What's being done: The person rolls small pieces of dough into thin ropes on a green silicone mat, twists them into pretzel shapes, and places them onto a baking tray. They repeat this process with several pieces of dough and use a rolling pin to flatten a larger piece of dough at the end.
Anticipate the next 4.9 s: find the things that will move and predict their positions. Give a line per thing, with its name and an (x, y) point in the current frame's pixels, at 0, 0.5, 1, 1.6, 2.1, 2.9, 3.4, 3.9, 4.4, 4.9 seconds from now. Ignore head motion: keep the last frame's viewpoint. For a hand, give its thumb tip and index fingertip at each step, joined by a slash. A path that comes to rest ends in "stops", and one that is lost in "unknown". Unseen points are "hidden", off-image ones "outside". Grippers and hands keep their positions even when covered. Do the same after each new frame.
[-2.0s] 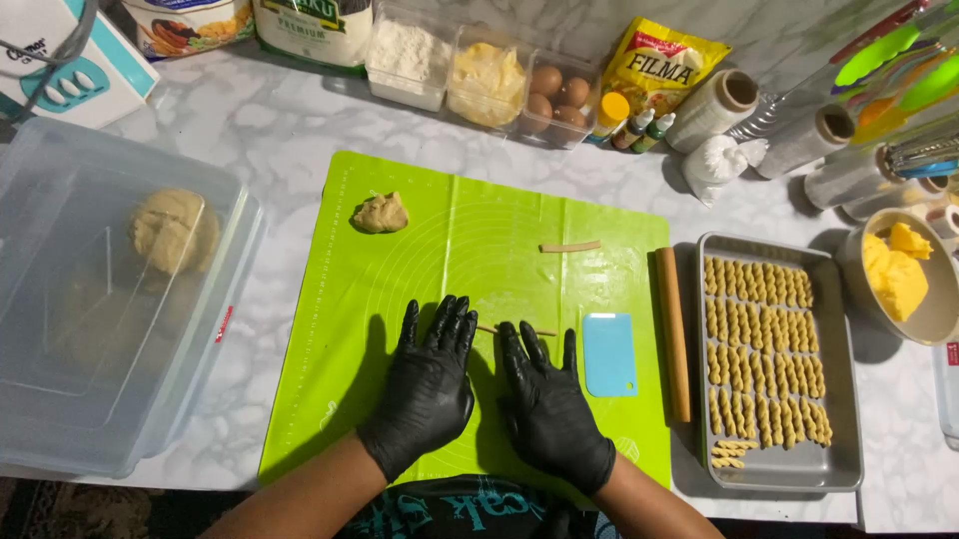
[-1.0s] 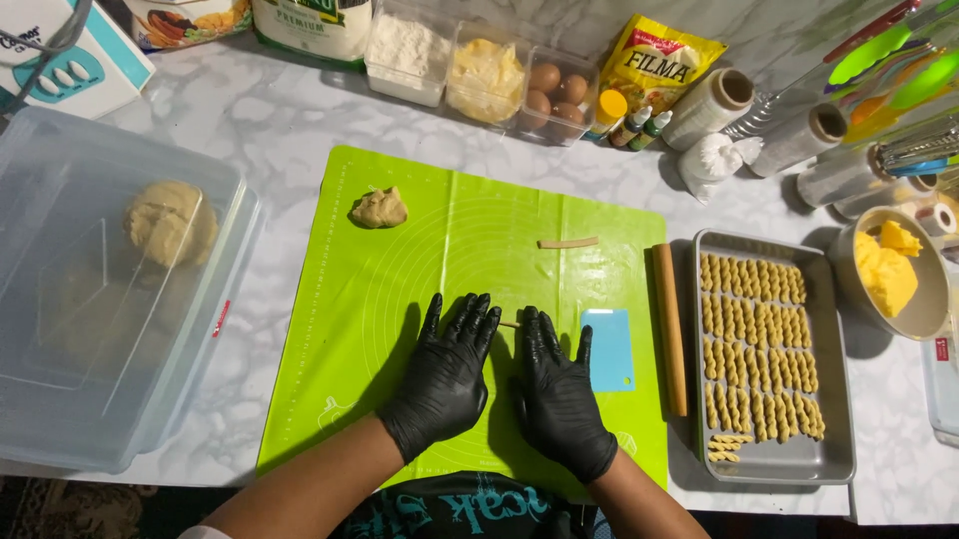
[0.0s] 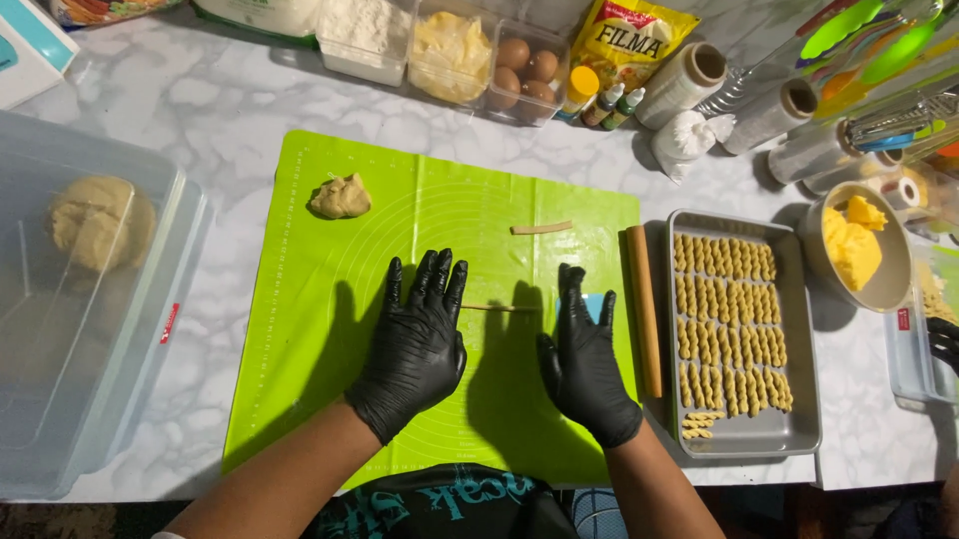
thin dough rope: (487, 308) (498, 315) (491, 313) (486, 310) (472, 309) (472, 309) (465, 309) (468, 307) stops
left hand: (457, 339)/(465, 263) (471, 364)/(487, 294) (454, 338)/(460, 266) (442, 300)/(440, 297) (428, 300)/(437, 271) (422, 364)/(431, 302) (419, 358)/(424, 294) (422, 365)/(426, 296) (423, 381)/(438, 322) (410, 348)/(427, 321)
right hand: (538, 340)/(562, 278) (499, 368)/(514, 306) (516, 348)/(536, 285) (527, 306)/(526, 302) (519, 334)/(521, 319) (524, 350)/(521, 310) (512, 348)/(510, 307) (515, 331)/(514, 290) (515, 312)/(498, 282) (512, 296)/(506, 290)

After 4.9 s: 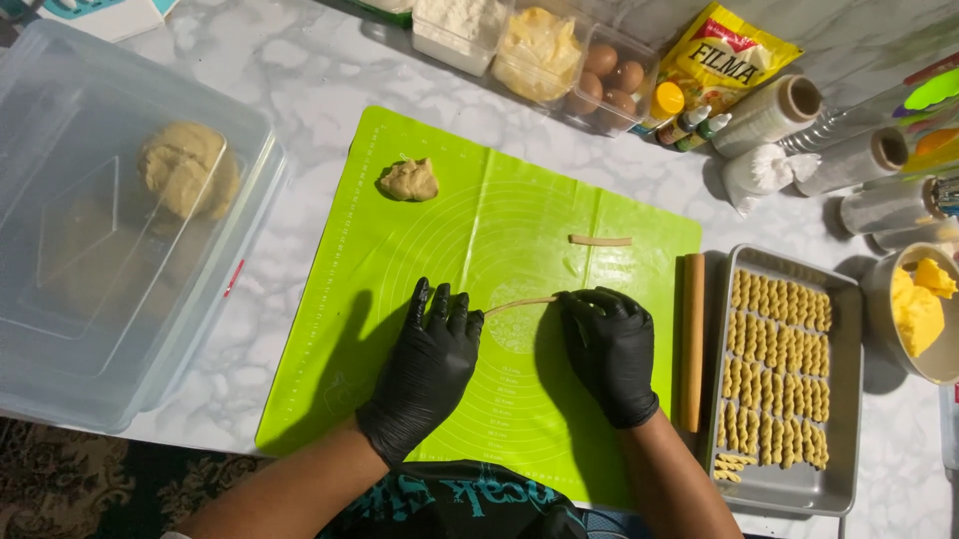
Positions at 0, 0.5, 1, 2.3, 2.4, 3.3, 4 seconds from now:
left hand: (456, 340)/(477, 316) (464, 294)/(471, 286) (471, 274)/(485, 274) (478, 307)/(477, 296) (474, 305)/(476, 298) (494, 304)/(489, 307) (532, 309)/(546, 277)
right hand: (565, 305)/(561, 298) (571, 307)/(567, 302) (566, 353)/(568, 343) (557, 336)/(573, 337) (559, 340)/(570, 336) (567, 329)/(571, 322) (529, 312)/(541, 277)

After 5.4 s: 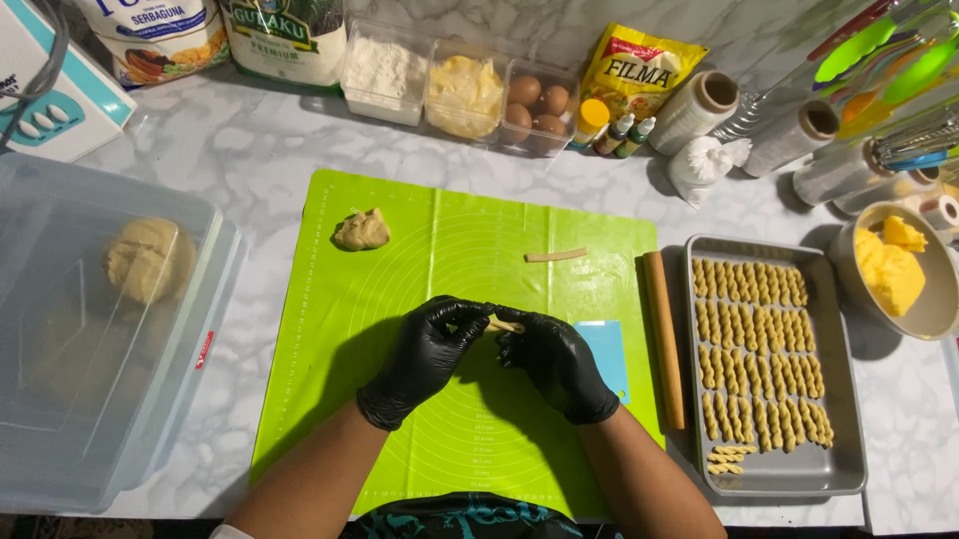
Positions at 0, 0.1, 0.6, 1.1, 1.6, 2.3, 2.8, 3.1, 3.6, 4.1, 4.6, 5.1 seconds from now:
thin dough rope: (505, 325) (504, 325) (498, 328) (495, 326) (490, 323) (483, 323) (487, 321) (487, 322) (492, 322) (493, 322) (479, 321) (538, 316)
left hand: (493, 315)/(493, 313) (494, 313)/(496, 312) (493, 316)/(497, 314) (487, 319)/(488, 314) (480, 325)/(470, 324) (474, 318)/(464, 328) (470, 320)/(466, 322) (466, 321)/(460, 321) (468, 331)/(465, 331) (477, 325)/(469, 322) (443, 322)/(455, 276) (436, 324)/(466, 271)
right hand: (524, 328)/(504, 315) (525, 329)/(505, 316) (502, 345)/(508, 326) (508, 337)/(511, 321) (504, 333)/(504, 318) (495, 328)/(497, 324) (500, 332)/(503, 322) (510, 332)/(510, 324) (518, 334)/(517, 324) (524, 340)/(522, 322) (481, 336)/(478, 306) (526, 323)/(520, 315)

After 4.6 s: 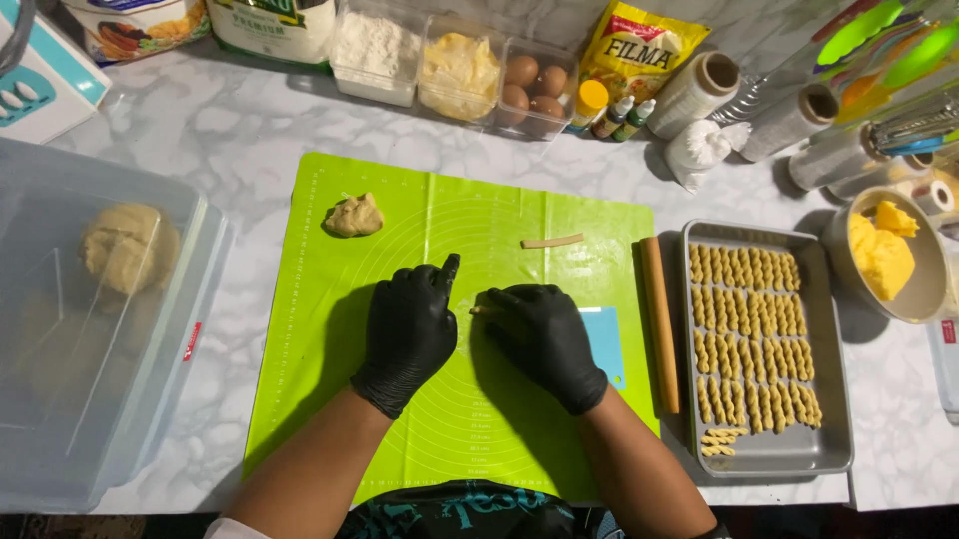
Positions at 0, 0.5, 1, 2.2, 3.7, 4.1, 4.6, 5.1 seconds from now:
thin dough rope: (478, 310) (532, 305) (791, 431) (774, 447) (763, 456) stops
short dough strip: (553, 241) (553, 241) (553, 241) (553, 241) (553, 241) (544, 263) (531, 296) (500, 339)
left hand: (441, 311)/(453, 264) (433, 312)/(464, 258) (446, 325)/(475, 271) (447, 327)/(475, 272) (448, 326)/(478, 276) (445, 315)/(461, 294) (451, 311)/(469, 263) (487, 326)/(497, 309)
right hand: (479, 324)/(475, 294) (525, 311)/(518, 303) (792, 439)/(774, 436) (786, 459)/(781, 443) (624, 320)/(617, 304) (532, 250)/(526, 236) (532, 282)/(527, 268) (512, 338)/(495, 296)

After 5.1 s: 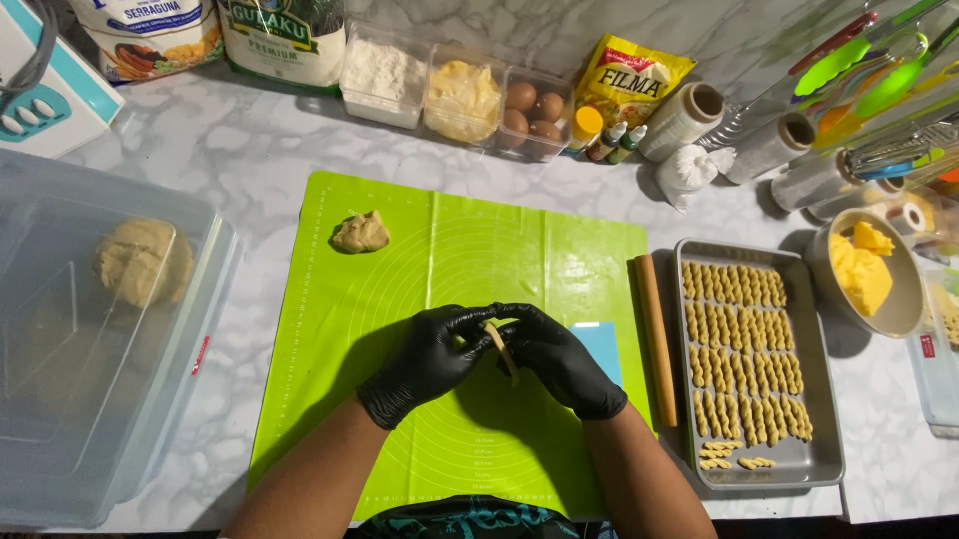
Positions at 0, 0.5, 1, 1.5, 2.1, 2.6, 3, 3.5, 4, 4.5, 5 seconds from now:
short dough strip: (502, 349) (504, 354) (510, 343) (503, 348) (492, 333) (490, 333) (485, 332) (477, 331) (462, 330) stops
left hand: (490, 336)/(501, 319) (493, 344)/(497, 330) (488, 338)/(485, 336) (498, 346)/(493, 338) (465, 329)/(455, 335) (459, 332)/(460, 322) (464, 336)/(462, 324) (466, 335)/(463, 325) (460, 335)/(458, 326) stops
right hand: (514, 347)/(497, 307) (512, 362)/(498, 303) (521, 357)/(503, 307) (519, 365)/(497, 311) (521, 343)/(512, 310) (544, 330)/(532, 308) (511, 338)/(505, 327) (495, 342)/(497, 327) (474, 331)/(475, 330) stops

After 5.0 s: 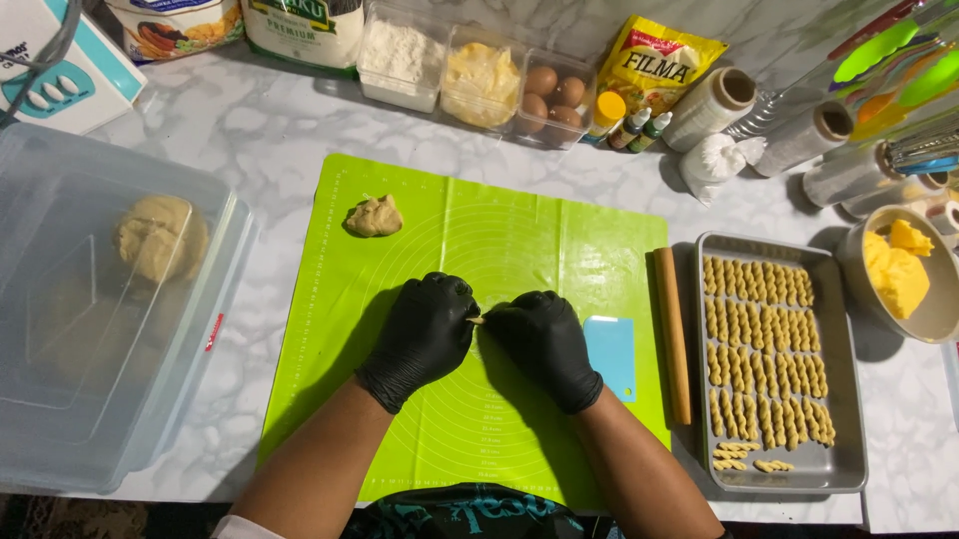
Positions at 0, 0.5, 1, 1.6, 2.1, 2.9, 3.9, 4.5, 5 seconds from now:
short dough strip: (477, 320) (480, 321) (481, 322) (487, 321) stops
right hand: (487, 317)/(490, 324) (490, 323)/(492, 323) (500, 327)/(506, 325) (508, 325)/(517, 326) (516, 328)/(522, 329) (531, 338)/(536, 329) (529, 333)/(533, 327) (512, 330)/(517, 326) (499, 329)/(502, 324)

